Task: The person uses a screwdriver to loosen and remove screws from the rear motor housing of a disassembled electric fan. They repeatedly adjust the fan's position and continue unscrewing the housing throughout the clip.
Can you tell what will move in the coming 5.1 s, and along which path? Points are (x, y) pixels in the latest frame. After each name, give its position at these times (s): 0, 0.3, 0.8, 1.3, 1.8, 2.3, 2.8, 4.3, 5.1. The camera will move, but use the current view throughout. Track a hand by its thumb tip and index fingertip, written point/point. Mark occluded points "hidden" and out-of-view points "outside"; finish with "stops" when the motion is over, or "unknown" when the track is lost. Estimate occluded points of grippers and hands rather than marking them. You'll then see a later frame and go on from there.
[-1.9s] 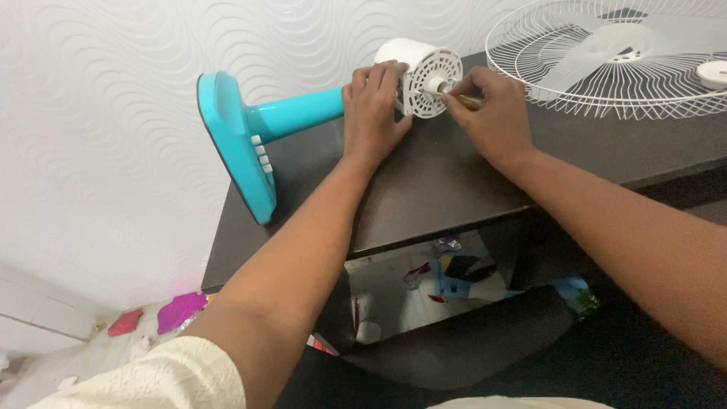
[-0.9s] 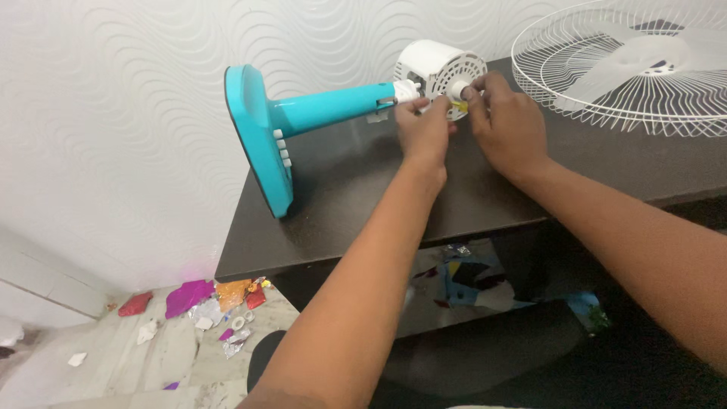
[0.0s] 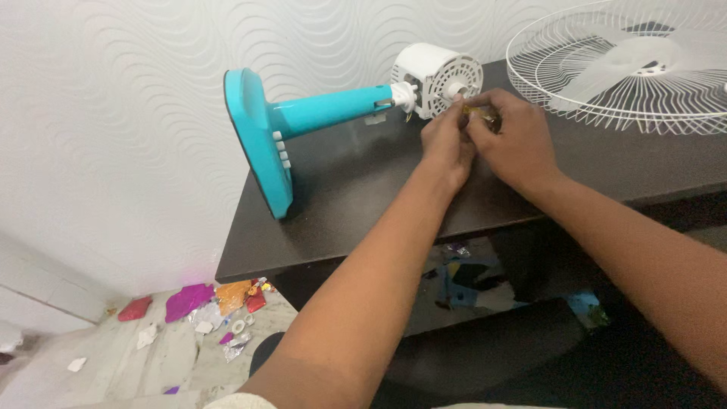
right hand: (471, 116)/(470, 103) (469, 117)/(470, 104) (476, 110)/(467, 104) (474, 113)/(487, 101) (470, 123)/(474, 108) (470, 118)/(473, 108) (470, 117)/(476, 110) (468, 119)/(475, 110) (468, 115)/(480, 105)

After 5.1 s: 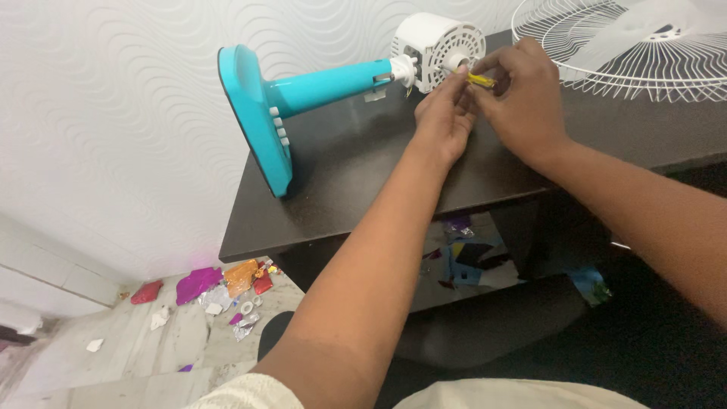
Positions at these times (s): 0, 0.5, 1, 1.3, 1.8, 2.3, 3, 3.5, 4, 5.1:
yellow-handled screwdriver: (475, 78) (464, 74) (476, 47) (476, 39) (467, 24) (473, 25) (470, 78) (458, 69) (471, 70) (464, 71)
left hand: (461, 73)/(462, 71) (452, 73)/(456, 71) (446, 73)/(441, 68) (441, 78)/(422, 67) (455, 83)/(422, 62) (453, 86)/(420, 66) (439, 77)/(425, 73) (422, 72)/(419, 73) (431, 76)/(431, 69) (436, 79)/(428, 62)
right hand: (470, 86)/(483, 74) (473, 78)/(476, 66) (471, 44)/(476, 43) (473, 29)/(479, 32) (467, 4)/(471, 16) (464, 20)/(473, 22) (466, 82)/(475, 68) (469, 70)/(474, 69) (469, 74)/(472, 59) (459, 65)/(468, 67)

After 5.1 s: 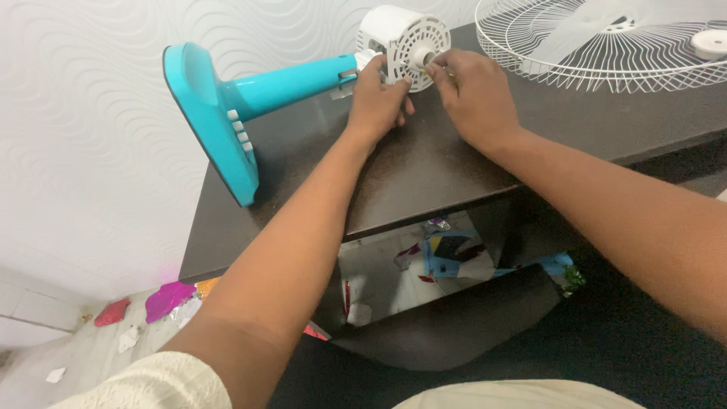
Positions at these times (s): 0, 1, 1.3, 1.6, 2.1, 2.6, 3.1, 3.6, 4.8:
left hand: (408, 79)/(400, 62) (414, 83)/(402, 58) (413, 84)/(402, 58) (415, 85)/(405, 63) (413, 86)/(403, 62) (415, 86)/(405, 62) (413, 80)/(411, 65) (412, 78)/(416, 62) (416, 82)/(415, 68)

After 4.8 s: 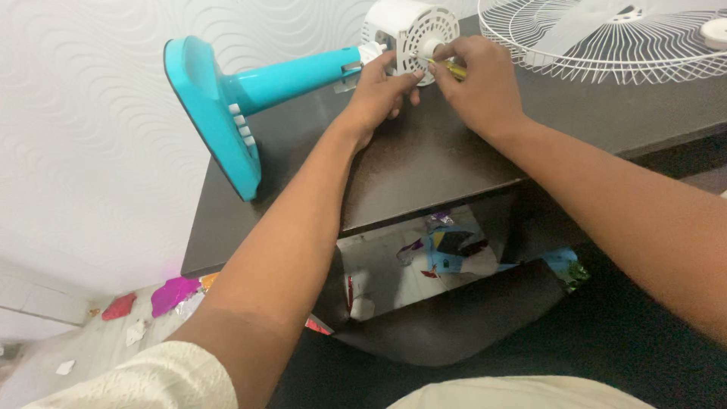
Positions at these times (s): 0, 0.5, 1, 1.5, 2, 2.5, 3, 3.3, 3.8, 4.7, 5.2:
yellow-handled screwdriver: (448, 67) (466, 35) (425, 39) (419, 51) (425, 54) outside (548, 3) (519, 6) (515, 26) outside (454, 67)
left hand: (420, 74)/(419, 60) (419, 75)/(415, 56) (420, 80)/(409, 52) (422, 82)/(410, 54) (422, 82)/(408, 49) (415, 83)/(400, 52) (407, 83)/(389, 55) (406, 85)/(390, 57) (408, 88)/(392, 59) (399, 86)/(387, 62) (387, 130)/(377, 107)
right hand: (431, 65)/(439, 53) (451, 44)/(456, 37) (414, 63)/(426, 50) (416, 63)/(424, 48) (424, 62)/(436, 51) (506, 13)/outside (534, 36)/(540, 28) (518, 36)/(523, 27) (517, 51)/(521, 43) (481, 8)/(491, 5) (444, 77)/(457, 66)

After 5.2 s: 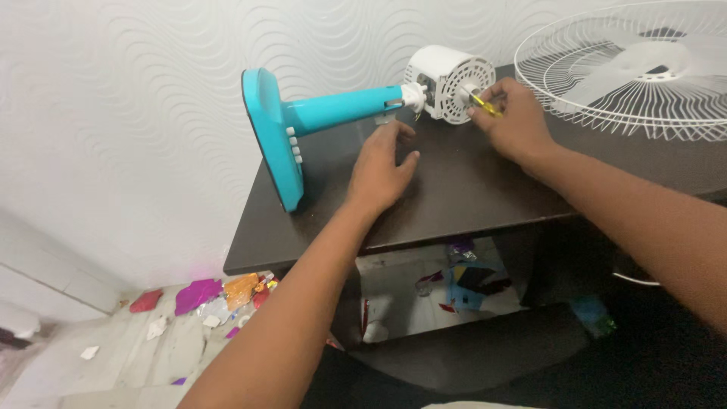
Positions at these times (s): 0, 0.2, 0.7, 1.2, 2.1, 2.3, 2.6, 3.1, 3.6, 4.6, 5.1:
teal and white fan body: (346, 107) (347, 105) (347, 103) (345, 96) (352, 89) stops
left hand: (415, 155)/(408, 134) (358, 173)/(368, 146) (295, 146)/(246, 106) (330, 118)/(291, 69) (428, 105)/(420, 102) (417, 98)/(412, 93) (390, 103)/(371, 72) (394, 101)/(374, 76) (361, 88)/(358, 106) (379, 109)/(374, 96) (383, 112)/(373, 103)
right hand: (472, 111)/(486, 103) (475, 106)/(484, 101) (467, 99)/(471, 98) (458, 111)/(456, 107) (469, 88)/(476, 105) (462, 104)/(477, 117) (470, 104)/(481, 116) (474, 99)/(483, 108) stops

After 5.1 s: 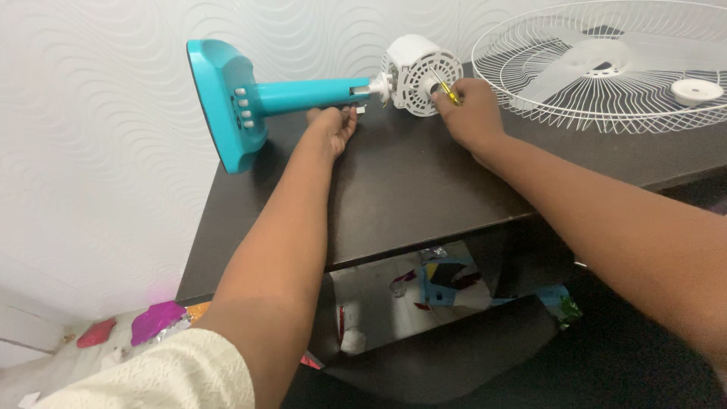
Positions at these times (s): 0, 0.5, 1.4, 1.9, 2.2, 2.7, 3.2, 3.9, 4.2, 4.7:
yellow-handled screwdriver: (448, 90) (450, 76) (391, 107) (401, 104) (390, 109) (382, 113) (383, 112) (384, 112) (384, 113) (380, 117)
small whitish connector: (359, 109) hidden hidden hidden (359, 121) (363, 131) (364, 121) (371, 128) (373, 129) (367, 126)
left hand: (346, 114)/(335, 105) (360, 104)/(347, 107) (370, 102)/(365, 101) (358, 109)/(358, 113) (352, 118)/(357, 122) (369, 119)/(367, 129) (359, 124)/(367, 127) (368, 123)/(375, 132) (371, 121)/(377, 129) (366, 124)/(371, 136)
right hand: (436, 95)/(449, 111) (425, 89)/(444, 98) (376, 110)/(379, 132) (385, 103)/(380, 118) (379, 116)/(373, 116) (379, 128)/(373, 122) (379, 128)/(375, 126) (382, 127)/(373, 128) (382, 129)/(372, 130) (380, 133)/(373, 132)

